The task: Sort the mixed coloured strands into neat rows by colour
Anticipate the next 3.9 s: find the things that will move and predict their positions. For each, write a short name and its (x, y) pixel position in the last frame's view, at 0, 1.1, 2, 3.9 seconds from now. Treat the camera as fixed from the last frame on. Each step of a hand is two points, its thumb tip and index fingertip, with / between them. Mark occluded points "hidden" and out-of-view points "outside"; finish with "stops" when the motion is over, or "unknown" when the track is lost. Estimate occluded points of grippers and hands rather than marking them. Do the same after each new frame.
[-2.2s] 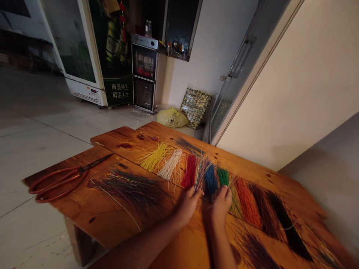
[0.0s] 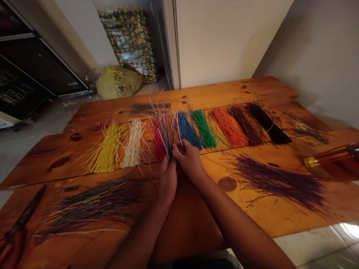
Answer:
few thin tan strands: (180, 137) (194, 133) hidden (209, 132)
left hand: (177, 154)/(177, 146) (178, 155)/(181, 149) (178, 154)/(179, 154) (180, 154)/(181, 150)
right hand: (173, 147)/(174, 152) (183, 141)/(184, 146) unknown

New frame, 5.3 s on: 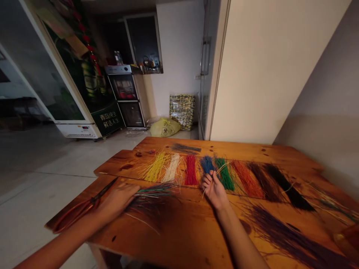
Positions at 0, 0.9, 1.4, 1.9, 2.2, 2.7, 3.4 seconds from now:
few thin tan strands: (214, 176) (200, 185) (191, 190) (190, 187) (190, 187) (194, 188) (196, 189)
left hand: (136, 194)/(139, 196) (183, 180)/(186, 177) (191, 185)/(195, 183) (191, 187)/(195, 181) (191, 187)/(195, 183) (191, 190)/(194, 187) (193, 192)/(196, 193)
right hand: (214, 172)/(212, 174) (198, 179)/(194, 184) (189, 194)/(188, 201) (193, 192)/(191, 206) (192, 193)/(191, 206) (195, 193)/(194, 198) (196, 192)/(196, 199)

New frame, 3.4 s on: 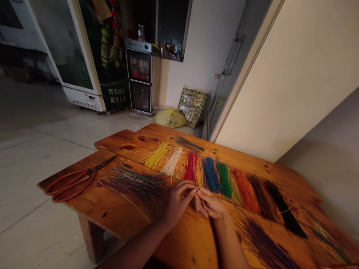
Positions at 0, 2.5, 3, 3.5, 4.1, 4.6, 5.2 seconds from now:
few thin tan strands: (197, 188) (192, 207) stops
bundle of yellow strands: (157, 156) hidden hidden (147, 145) (150, 143) (150, 144) (146, 142)
right hand: (197, 191)/(194, 198) (204, 217)/(201, 220) stops

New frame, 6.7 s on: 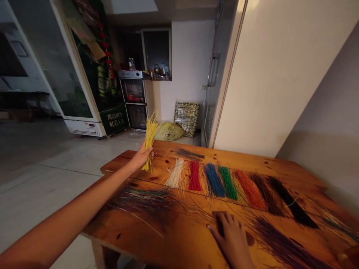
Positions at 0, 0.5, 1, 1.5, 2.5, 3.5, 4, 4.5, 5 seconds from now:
bundle of yellow strands: (149, 145) (182, 169) (176, 185) (180, 191) (195, 196) (191, 193) (200, 195) (225, 208) (251, 230)
left hand: (152, 147)/(152, 142) (197, 181)/(195, 183) (194, 190)/(187, 209) (197, 199)/(190, 215) (214, 214)/(202, 227) (211, 215)/(202, 231) (217, 221)/(210, 240) (212, 248)/(210, 244) unknown
right hand: (212, 225)/(216, 216) (218, 206)/(203, 187) (217, 208)/(213, 193) (218, 208)/(212, 194) (212, 210)/(210, 200) (217, 213)/(208, 198) (216, 219)/(209, 206) (207, 212)/(207, 225) (234, 218)/(237, 240)

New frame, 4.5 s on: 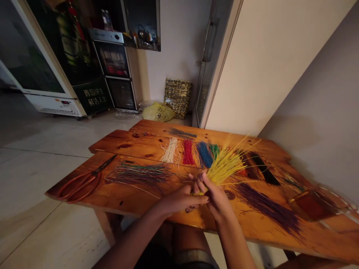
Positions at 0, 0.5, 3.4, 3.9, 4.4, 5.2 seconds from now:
bundle of yellow strands: (219, 171) (240, 182) (193, 176) (189, 172) (196, 182) (164, 171)
right hand: (204, 174)/(203, 184) (228, 175)/(228, 191) (184, 191)/(183, 189) (182, 194)/(181, 185) (186, 201)/(184, 189) (214, 186)/(198, 178)

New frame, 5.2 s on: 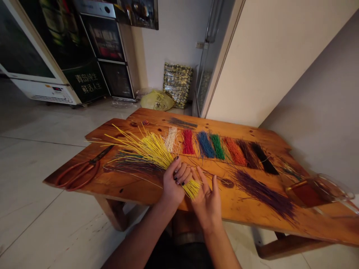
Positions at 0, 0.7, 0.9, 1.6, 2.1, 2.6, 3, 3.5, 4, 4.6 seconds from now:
bundle of yellow strands: (164, 160) (183, 162) (185, 157) (215, 194) (217, 196) (222, 202) (222, 205) (220, 211) (213, 209) (210, 216)
left hand: (180, 158)/(174, 173) (207, 174)/(197, 184) (203, 166)/(194, 181) (206, 212)/(203, 215) (197, 213)/(197, 202) (179, 194)/(200, 224) (186, 182)/(199, 223) (201, 201)/(201, 238) (217, 223)/(202, 226) (220, 238)/(199, 230)
right hand: (215, 175)/(199, 167) (209, 179)/(204, 178) (213, 172)/(207, 170) (226, 171)/(229, 186) (244, 173)/(245, 190) (248, 175)/(251, 194) (250, 175)/(253, 195) (245, 177)/(250, 198) (238, 178)/(243, 194) (235, 181)/(237, 204)

